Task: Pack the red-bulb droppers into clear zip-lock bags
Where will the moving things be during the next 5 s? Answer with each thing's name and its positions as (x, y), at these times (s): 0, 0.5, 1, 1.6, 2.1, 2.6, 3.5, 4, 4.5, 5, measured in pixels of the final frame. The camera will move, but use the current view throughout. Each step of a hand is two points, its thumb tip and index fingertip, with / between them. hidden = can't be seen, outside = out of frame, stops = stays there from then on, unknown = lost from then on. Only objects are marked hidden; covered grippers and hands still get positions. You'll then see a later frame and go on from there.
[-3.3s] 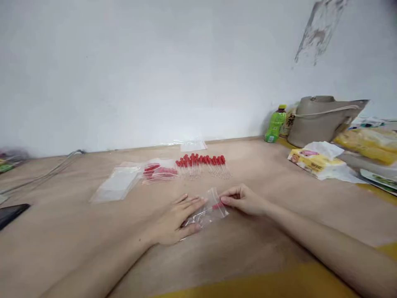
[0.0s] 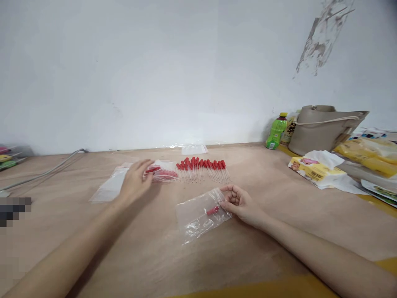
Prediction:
zip-lock bag filled with droppers: (154, 171) (154, 170) (144, 173) stops
red-bulb dropper: (207, 214) (206, 214) (206, 214) (206, 216) (206, 226) (207, 221) (208, 223) stops
red-bulb dropper: hidden hidden hidden hidden (225, 170) (230, 167) (225, 205) (209, 217) stops
red-bulb dropper: hidden hidden hidden hidden hidden hidden hidden (224, 170) (225, 170) (232, 168)
left hand: (153, 173)/(156, 163) (154, 167)/(153, 166) (136, 172)/(140, 172) (177, 208)/(184, 198) (188, 219)/(203, 217) (195, 231)/(206, 223) (195, 231)/(205, 212) (196, 232)/(206, 213) (198, 232)/(195, 226) (198, 233)/(202, 218)
right hand: (221, 204)/(222, 192) (221, 204)/(222, 192) (221, 204)/(222, 192) (219, 205)/(221, 193) (230, 178)/(229, 178) (225, 169)/(228, 159) (230, 205)/(230, 204) (223, 212)/(223, 214) (224, 166)/(226, 166) (230, 165)/(230, 164)

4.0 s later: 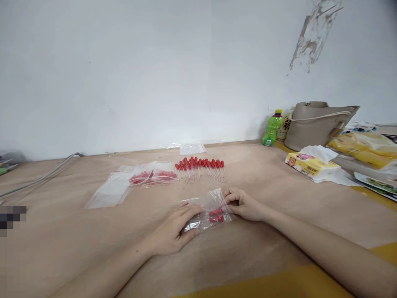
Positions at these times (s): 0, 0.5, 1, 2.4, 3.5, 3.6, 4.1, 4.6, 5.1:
red-bulb dropper: (223, 169) (223, 169) (230, 166) (207, 212) stops
red-bulb dropper: hidden hidden hidden (224, 169) (222, 196) (224, 198) (207, 208) stops
red-bulb dropper: hidden hidden hidden hidden hidden hidden (221, 170) (222, 169) (238, 188)
left hand: (197, 231)/(207, 212) (199, 231)/(196, 225) (199, 232)/(203, 217) (198, 231)/(205, 208) (198, 231)/(204, 204) stops
right hand: (223, 210)/(223, 212) (222, 165)/(224, 164) (228, 164)/(228, 163) (229, 171)/(229, 170) (230, 190)/(231, 189) (229, 198)/(230, 195) (224, 194)/(219, 194) (219, 162)/(221, 163) (247, 173)/(247, 177)

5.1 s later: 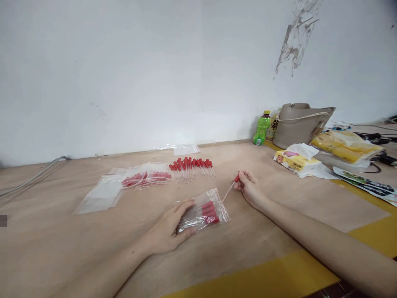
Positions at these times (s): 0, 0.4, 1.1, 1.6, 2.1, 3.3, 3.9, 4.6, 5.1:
clear zip-lock bag: (203, 211) (203, 210) (204, 212) (204, 211) (205, 210) (230, 166) stops
clear zip-lock bag: hidden hidden hidden hidden (102, 198) (109, 191) (194, 203) (190, 204) (200, 204)
red-bulb dropper: (231, 186) (216, 194) (203, 202) (199, 204) (200, 203) hidden hidden hidden hidden
red-bulb dropper: hidden hidden hidden hidden hidden hidden (212, 169) (216, 164) (229, 183)
left hand: (193, 229)/(197, 204) (193, 229)/(198, 203) (193, 229)/(198, 203) (193, 227)/(198, 203) (193, 227)/(197, 202) (100, 189)/(99, 200) (185, 214)/(189, 197) (180, 216)/(188, 207) (190, 219)/(197, 201)
right hand: (239, 172)/(239, 175) (224, 189)/(224, 187) (210, 195)/(213, 195) (213, 197)/(212, 200) (210, 199)/(214, 201) (236, 166)/(240, 164) (226, 170)/(225, 169) (215, 164)/(216, 159) (228, 179)/(236, 171)

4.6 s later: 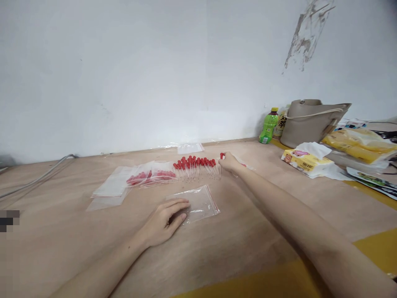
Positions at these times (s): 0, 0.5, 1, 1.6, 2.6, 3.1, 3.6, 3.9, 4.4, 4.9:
clear zip-lock bag: (195, 204) (205, 205) (205, 204) (204, 204) (207, 205) stops
red-bulb dropper: (221, 163) (235, 183) (221, 195) (214, 202) (209, 209) (210, 213) stops
red-bulb dropper: hidden hidden hidden hidden hidden (215, 167) (224, 161) (234, 181) (218, 203) (209, 209)
left hand: (185, 216)/(193, 207) (195, 220)/(201, 201) (194, 221)/(201, 199) (195, 223)/(202, 200) (194, 223)/(202, 210) (193, 223)/(203, 212) (192, 223)/(201, 211) (193, 222)/(203, 210) (194, 222)/(201, 203) (194, 222)/(202, 206)
right hand: (220, 163)/(221, 158) (233, 179)/(241, 171) (228, 191)/(231, 188) (224, 202)/(226, 197) (224, 194)/(224, 204) (222, 169)/(221, 165) (222, 164)/(224, 150) (232, 178)/(236, 168) (229, 200)/(226, 199) (224, 183)/(221, 182)

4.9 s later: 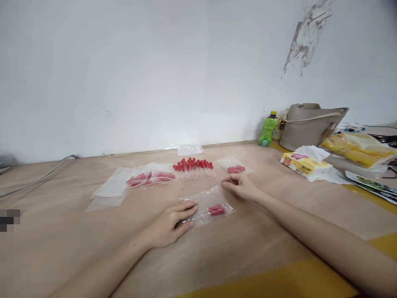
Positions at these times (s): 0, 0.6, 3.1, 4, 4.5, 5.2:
red-bulb dropper: (213, 170) (214, 166) (208, 207) (207, 208) stops
red-bulb dropper: hidden (209, 170) hidden (210, 203) (206, 205) (206, 206)
red-bulb dropper: hidden hidden hidden hidden (210, 169) (234, 176)
right hand: (223, 185)/(220, 184) (211, 167)/(210, 167) unknown

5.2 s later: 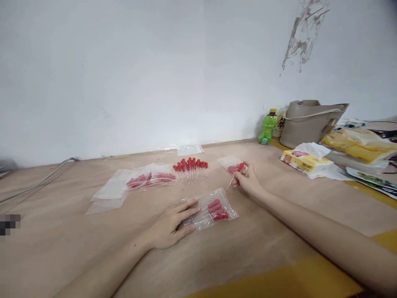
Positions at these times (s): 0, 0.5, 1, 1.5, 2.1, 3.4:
red-bulb dropper: (234, 175) (238, 178) (222, 190) (224, 196) (216, 197) (208, 201)
right hand: (232, 170)/(241, 160) (237, 174)/(245, 169) (228, 184)/(230, 183) (232, 197)/(232, 193) (222, 197)/(215, 194) (213, 194)/(215, 198)

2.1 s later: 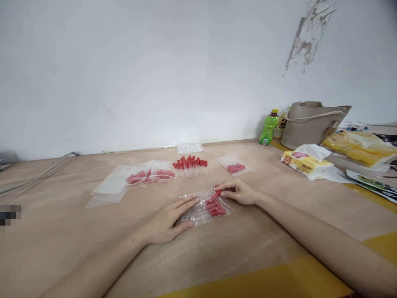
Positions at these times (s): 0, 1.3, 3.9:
clear zip-lock bag: (207, 207) (206, 206) (234, 165)
red-bulb dropper: (214, 195) (206, 198) hidden
right hand: (220, 195)/(214, 192) (212, 192)/(213, 196) (205, 165)/(209, 167)

